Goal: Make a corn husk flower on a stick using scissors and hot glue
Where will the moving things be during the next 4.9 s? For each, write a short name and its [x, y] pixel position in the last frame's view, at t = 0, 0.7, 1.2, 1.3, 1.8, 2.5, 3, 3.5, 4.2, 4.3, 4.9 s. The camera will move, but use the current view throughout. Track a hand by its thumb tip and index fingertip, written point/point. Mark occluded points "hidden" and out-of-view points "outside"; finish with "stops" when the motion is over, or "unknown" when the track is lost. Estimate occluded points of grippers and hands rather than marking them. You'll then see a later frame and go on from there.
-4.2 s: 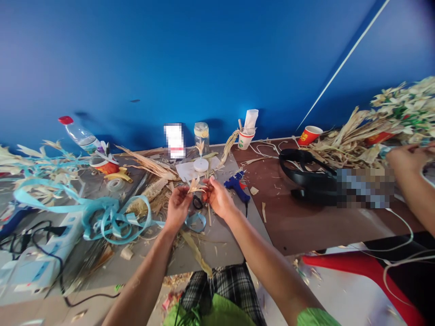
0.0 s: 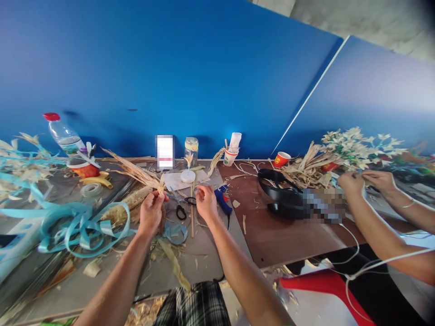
corn husk flower on a stick: [159, 187] [154, 184] [135, 186] [134, 187] [140, 185] [157, 185] [161, 186] [165, 188] [182, 194] [183, 194] [185, 196]
light blue ribbon strip: [175, 234] [175, 234] [175, 234] [170, 237] [185, 224] [176, 233] [171, 236] [184, 222] [186, 229] [186, 230] [189, 224]
left hand: [164, 193]/[166, 196] [157, 193]/[162, 198] [140, 192]/[143, 192] [139, 192]/[143, 193] [145, 192]/[146, 192] [162, 194]/[162, 195] [166, 195]/[165, 195] [170, 198]/[168, 196] [181, 208]/[180, 206] stops
right hand: [199, 192]/[196, 188] [184, 203]/[181, 204] [163, 227]/[160, 216] [159, 237]/[155, 225] [189, 196]/[187, 194] [180, 205]/[181, 208] [173, 221]/[174, 224] [187, 201]/[187, 197] [186, 199]/[186, 198] [184, 203]/[184, 201] [188, 196]/[189, 199]

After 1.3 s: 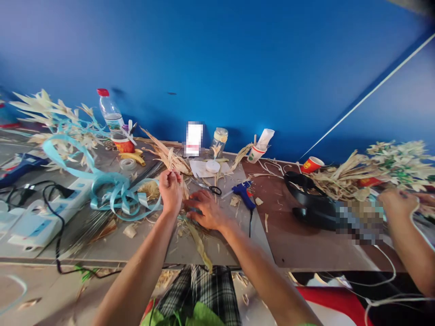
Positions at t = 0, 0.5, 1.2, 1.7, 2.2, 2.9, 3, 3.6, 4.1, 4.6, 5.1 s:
corn husk flower on a stick: [170, 165] [175, 164] [189, 168] [193, 169] [198, 171] [214, 179] [215, 180] [217, 182] [213, 177] [214, 178] [209, 177]
light blue ribbon strip: [192, 218] [208, 208] [203, 215] [197, 216] [214, 206] [217, 212] [218, 213] [220, 209] [219, 209] [219, 209] [220, 203]
left hand: [175, 171]/[177, 172] [179, 172]/[179, 172] [193, 176]/[192, 177] [196, 178]/[194, 178] [202, 181]/[199, 179] [212, 192]/[210, 190] [212, 192]/[211, 192] [213, 194]/[211, 191] [212, 190]/[213, 186] [213, 191]/[215, 186] [209, 188]/[208, 184]
right hand: [188, 215]/[184, 204] [218, 183]/[215, 181] [209, 190]/[208, 193] [199, 204]/[200, 207] [217, 187]/[217, 183] [218, 185]/[216, 184] [216, 188]/[215, 187] [219, 183]/[218, 186] [217, 183]/[216, 184] [217, 183]/[216, 182] [227, 178]/[227, 175]

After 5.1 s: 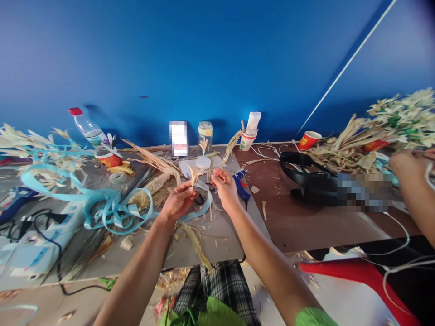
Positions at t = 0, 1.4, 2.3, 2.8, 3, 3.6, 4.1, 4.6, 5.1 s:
corn husk flower on a stick: [194, 177] [187, 175] stops
blue hot glue gun: [240, 183] [250, 169] [216, 189] [216, 188] [216, 189] [215, 189] [214, 188] [215, 188] [231, 176]
left hand: [195, 189]/[195, 185] [188, 188]/[188, 183] [185, 185]/[185, 182] [186, 186]/[186, 182] [186, 186]/[185, 181] [186, 186]/[186, 182] [186, 186]/[186, 182] stops
right hand: [213, 175]/[214, 171] [249, 169]/[241, 172] [208, 194]/[212, 200] [208, 193]/[214, 201] [208, 193]/[214, 202] [207, 195]/[212, 201] [206, 195]/[211, 201] [207, 195]/[212, 200] [227, 182]/[231, 179]

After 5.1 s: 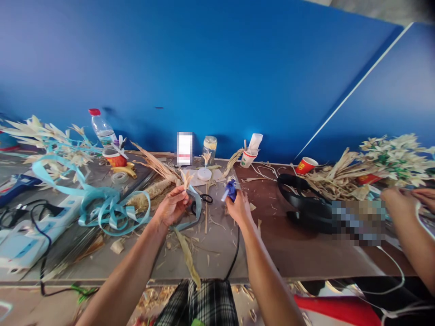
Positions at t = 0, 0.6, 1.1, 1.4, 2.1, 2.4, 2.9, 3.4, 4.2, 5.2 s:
corn husk flower on a stick: [186, 182] [202, 188] [207, 191] [215, 192] [208, 195] [206, 197] [204, 194] [202, 194] [202, 197] [200, 197]
light blue ribbon strip: [198, 208] [201, 215] [200, 223] [205, 222] [207, 221] [206, 222] [205, 222] [204, 222] [205, 223] [209, 224]
left hand: [186, 194]/[184, 190] [199, 201]/[200, 195] [198, 201]/[201, 195] [205, 208]/[208, 195] [204, 202]/[205, 201] [207, 203]/[207, 199] [206, 200]/[207, 198] [204, 200]/[202, 198] [203, 204]/[206, 201] [202, 204]/[203, 203]
right hand: [226, 195]/[230, 193] [206, 200]/[201, 193] [204, 201]/[207, 201] [209, 194]/[212, 197] [206, 201]/[207, 205] [203, 201]/[202, 203] [202, 201]/[201, 201] [201, 203]/[199, 204] [201, 204]/[202, 206] [206, 203]/[206, 205]

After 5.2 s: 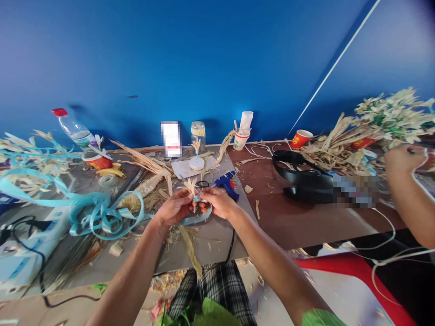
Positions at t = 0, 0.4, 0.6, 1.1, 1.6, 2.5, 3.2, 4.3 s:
light blue ribbon strip: [205, 215] [209, 218] [207, 218] [205, 217] [206, 217] [208, 204] [209, 213] [212, 208]
left hand: [195, 196]/[197, 194] [198, 197]/[202, 194] [198, 198]/[204, 192] [202, 198]/[205, 189] [199, 196]/[202, 190] [190, 194]/[196, 187] [193, 200]/[198, 193] [196, 199]/[193, 200]
right hand: [198, 195]/[200, 196] [196, 198]/[200, 199] [197, 198]/[199, 199] [200, 194]/[202, 200] [197, 195]/[200, 198] [209, 184]/[208, 182] [203, 195]/[205, 198] [224, 188]/[223, 186]

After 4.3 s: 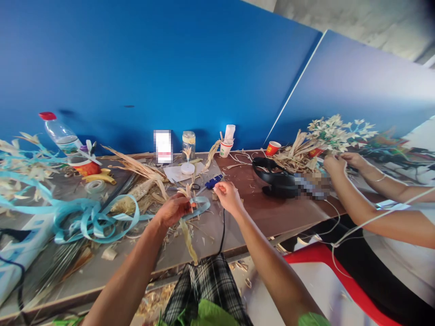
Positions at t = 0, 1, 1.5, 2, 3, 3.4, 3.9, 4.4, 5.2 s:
corn husk flower on a stick: [186, 192] [185, 191] [180, 189] [177, 188] stops
light blue ribbon strip: [205, 206] [205, 204] [201, 203] [193, 208] [192, 209] [195, 203] [192, 210] stops
blue hot glue gun: [213, 183] [219, 180] [216, 184] [214, 189] [208, 191] [214, 187] [207, 190] [213, 187] [209, 188]
left hand: [191, 199]/[188, 199] [190, 198]/[189, 195] [187, 195]/[184, 194] [182, 193]/[178, 192] [184, 195]/[181, 192] [182, 194]/[179, 190] [182, 194]/[179, 191] [181, 193]/[176, 192] [183, 194]/[180, 190]
right hand: [215, 188]/[214, 187] [218, 185]/[221, 185] [212, 192]/[208, 189] [211, 195]/[208, 201] [205, 194]/[207, 205] [211, 190]/[211, 202] [206, 192]/[209, 207] stops

